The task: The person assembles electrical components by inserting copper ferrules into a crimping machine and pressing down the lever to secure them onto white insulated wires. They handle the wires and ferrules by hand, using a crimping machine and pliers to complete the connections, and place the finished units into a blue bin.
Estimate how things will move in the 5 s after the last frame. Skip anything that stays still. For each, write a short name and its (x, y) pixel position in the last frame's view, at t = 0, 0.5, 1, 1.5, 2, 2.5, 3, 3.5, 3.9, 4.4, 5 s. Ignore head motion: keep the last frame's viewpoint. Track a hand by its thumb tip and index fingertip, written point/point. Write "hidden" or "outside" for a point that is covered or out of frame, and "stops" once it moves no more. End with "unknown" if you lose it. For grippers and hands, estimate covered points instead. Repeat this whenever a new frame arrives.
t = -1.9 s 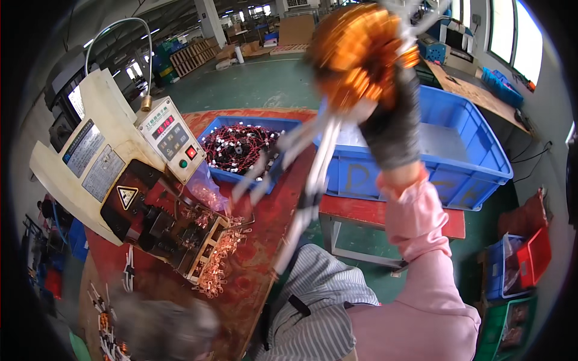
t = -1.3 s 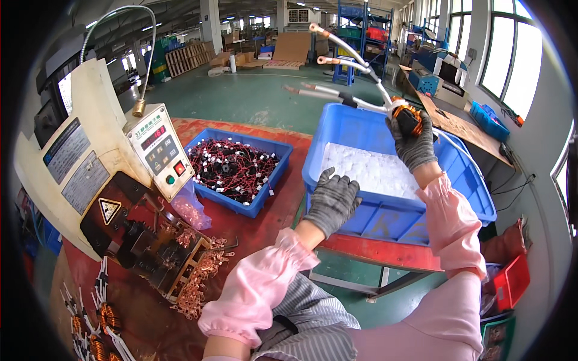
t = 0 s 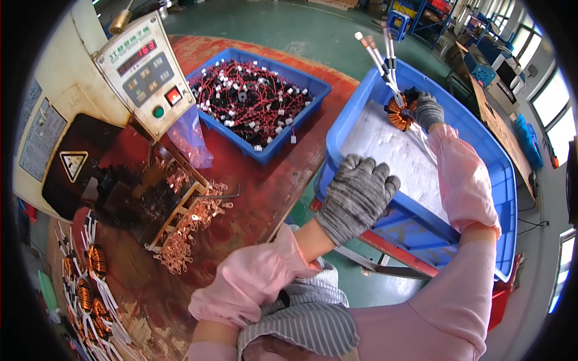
copper toroidal coil with white leads: (97, 260) (97, 260) (97, 260) (110, 267) (143, 315) (146, 335) outside (129, 297) (117, 300) (126, 299) (124, 299)
left hand: (387, 210)/(386, 181) (396, 183)/(400, 161) (112, 289)/(98, 285) (132, 294)/(118, 287) (168, 327)/(139, 313) (162, 344)/(131, 327) outside (130, 306)/(114, 286) (162, 287)/(148, 267) (180, 283)/(173, 265) (176, 276)/(171, 270)
right hand: (406, 114)/(420, 96) (392, 42)/(381, 32) (165, 301)/(152, 287) (234, 311)/(229, 303) (226, 306)/(220, 301) (191, 308)/(164, 302) (198, 308)/(184, 298) (192, 286)/(190, 269) (173, 237)/(184, 247) (185, 263)/(193, 256) (196, 236)/(199, 226)

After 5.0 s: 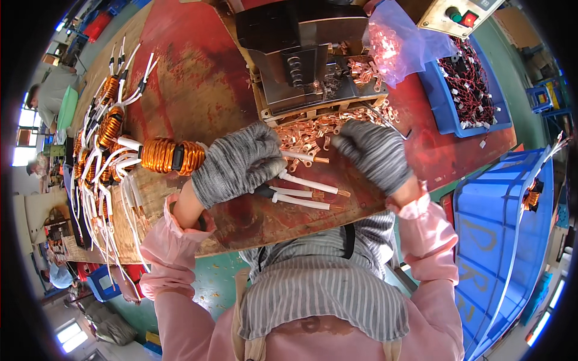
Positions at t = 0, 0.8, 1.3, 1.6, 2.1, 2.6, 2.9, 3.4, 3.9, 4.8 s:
copper toroidal coil with white leads: (173, 156) (174, 156) (173, 156) (173, 155) (170, 148) (168, 141) (167, 140) (169, 137) (168, 139) (177, 154)
copper ring terminal lug: hidden (323, 141) (319, 145) (318, 145) (315, 114) (318, 93) (314, 85) (309, 80) (305, 81) (326, 119)
left hand: (279, 167)/(274, 155) (306, 149)/(314, 133) (303, 152)/(305, 137) (278, 142)/(279, 133) (267, 127)/(277, 113) (261, 105)/(269, 94) (254, 99)/(258, 92) (251, 98)/(252, 91) (250, 98)/(251, 92) (272, 126)/(282, 114)
right hand: (340, 140)/(344, 131) (336, 148)/(330, 139) (332, 146)/(324, 139) (331, 144)/(325, 142) (329, 114)/(323, 107) (337, 88)/(330, 80) (328, 78)/(323, 73) (319, 75)/(319, 70) (337, 66)/(340, 67) (364, 153)/(350, 139)

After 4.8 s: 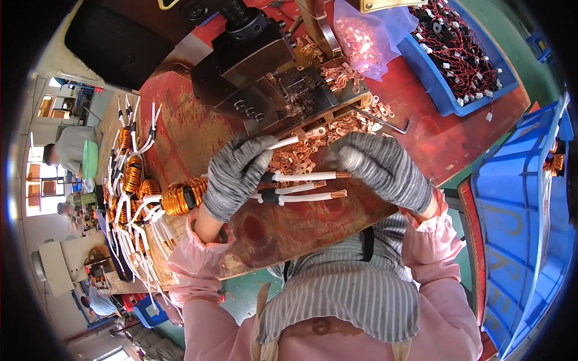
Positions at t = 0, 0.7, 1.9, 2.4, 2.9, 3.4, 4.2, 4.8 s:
copper toroidal coil with white leads: (185, 197) (186, 200) (199, 207) (185, 230) (190, 216) (182, 216) stops
copper ring terminal lug: (312, 134) (307, 145) (320, 161) (328, 211) (304, 190) hidden hidden hidden
copper ring terminal lug: hidden hidden hidden hidden hidden hidden (325, 144) (313, 154)
left hand: (263, 154)/(269, 141) (263, 164)/(269, 148) (205, 224)/(208, 200) (179, 242)/(179, 211) (198, 233)/(193, 194) (279, 170)/(280, 146) (297, 163)/(307, 141) (302, 169)/(299, 155)
right hand: (348, 164)/(335, 151) (324, 204)/(318, 195) (334, 220)/(330, 205) (311, 186)/(312, 187) (315, 161)/(292, 151) (320, 161)/(327, 152) (335, 148)/(334, 141) (327, 153)/(317, 147)

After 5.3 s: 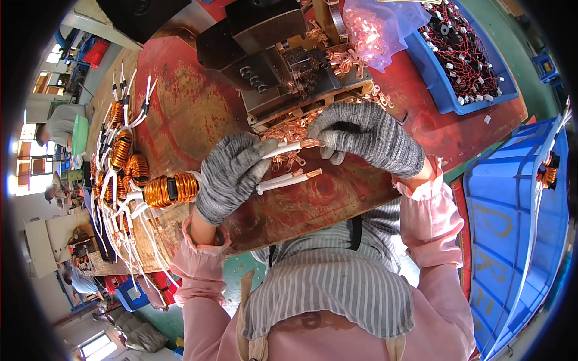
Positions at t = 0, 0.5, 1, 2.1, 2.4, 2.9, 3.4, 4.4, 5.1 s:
copper ring terminal lug: (311, 143) (304, 121) (295, 94) (285, 79) (285, 79) (283, 79) (319, 119) (315, 100) (315, 101)
copper ring terminal lug: hidden hidden hidden hidden hidden hidden hidden (319, 125) (314, 138)
left hand: (267, 163)/(274, 141) (260, 147)/(271, 125) (247, 124)/(255, 109) (234, 115)/(234, 103) (234, 115)/(234, 103) (238, 118)/(238, 105) (283, 180)/(288, 164) (297, 148)/(309, 117) (295, 158)/(300, 133)
right hand: (326, 137)/(315, 133) (320, 119)/(311, 113) (310, 89)/(301, 83) (295, 70)/(291, 67) (297, 67)/(296, 65) (331, 44)/(330, 43) (362, 89)/(363, 87) (346, 136)/(337, 130) (328, 133)/(320, 128)

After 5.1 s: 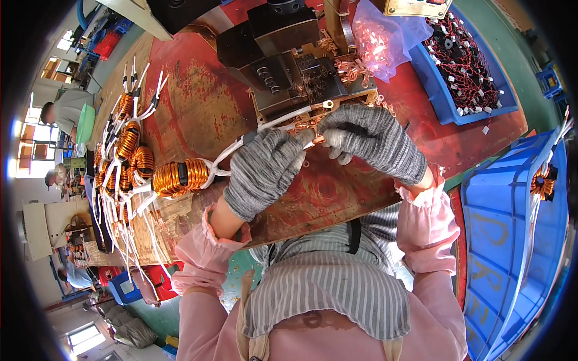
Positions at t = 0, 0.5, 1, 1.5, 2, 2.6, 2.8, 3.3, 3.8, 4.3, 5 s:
copper toroidal coil with white leads: (181, 177) (180, 176) (175, 166) (176, 148) (179, 143) (178, 144) (177, 145) (177, 160) (176, 184) (170, 189) (178, 188)
copper ring terminal lug: hidden hidden hidden hidden hidden hidden hidden hidden (305, 142) (302, 141) (338, 217)
copper ring terminal lug: (322, 106) (320, 138) (327, 141) (306, 128) (299, 119) (301, 120) (301, 120) (313, 136) (328, 157) (311, 224) (340, 214)
copper ring terminal lug: (320, 139) (312, 122) (304, 102) (302, 94) (295, 84) (293, 86) (294, 86) (285, 102) (271, 110) (215, 171) (312, 212)
left hand: (300, 158)/(306, 135) (267, 150)/(280, 127) (261, 139)/(274, 109) (246, 124)/(262, 101) (249, 124)/(251, 97) (244, 117)/(247, 102) (244, 119)/(247, 100) (242, 144)/(241, 118) (244, 158)/(232, 135) (217, 202)/(196, 169) (263, 184)/(259, 158)
right hand: (333, 135)/(326, 130) (325, 122)/(319, 117) (313, 98)/(311, 91) (318, 84)/(312, 80) (304, 76)/(300, 71) (319, 67)/(319, 65) (328, 60)/(327, 59) (325, 167)/(322, 145) (291, 187)/(281, 171) (291, 183)/(290, 168) (298, 164)/(294, 155)

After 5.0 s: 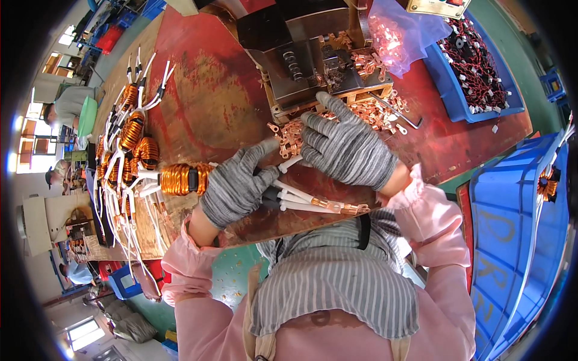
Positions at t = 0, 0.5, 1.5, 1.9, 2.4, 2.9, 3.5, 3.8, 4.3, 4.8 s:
copper toroidal coil with white leads: (187, 179) (188, 170) (186, 155) (187, 154) (187, 155) (187, 151) (186, 135) stops
copper ring terminal lug: (352, 210) (356, 209) (334, 218) (333, 223) (334, 225) (337, 200) (313, 158) (305, 146) hidden hidden
copper ring terminal lug: (354, 208) (358, 204) (348, 207) (348, 210) (347, 212) (351, 187) (344, 157) (337, 145) (330, 139) (332, 140)
copper ring terminal lug: (326, 205) (332, 199) (315, 201) (314, 204) (314, 207) (314, 182) (301, 148) (300, 138) hidden hidden
copper ring terminal lug: hidden hidden hidden (322, 121) (324, 126) (318, 114) (317, 85) (312, 80) (309, 74) (308, 77)
left hand: (276, 176)/(273, 149) (270, 182)/(279, 158) (265, 175)/(271, 157) (271, 179)/(273, 159) (268, 176)/(269, 163) (268, 166)/(273, 144) (267, 140)/(267, 120) (266, 131)/(265, 114) (260, 129)/(259, 112) (261, 129)/(261, 113)
right hand: (313, 155)/(309, 147) (324, 152)/(319, 141) (334, 144)/(334, 137) (337, 119)/(329, 113) (333, 118)/(322, 118) (329, 108)/(319, 105) (333, 78)/(328, 72) (320, 71)/(317, 65) (321, 69)/(321, 64) (334, 60)/(336, 56)

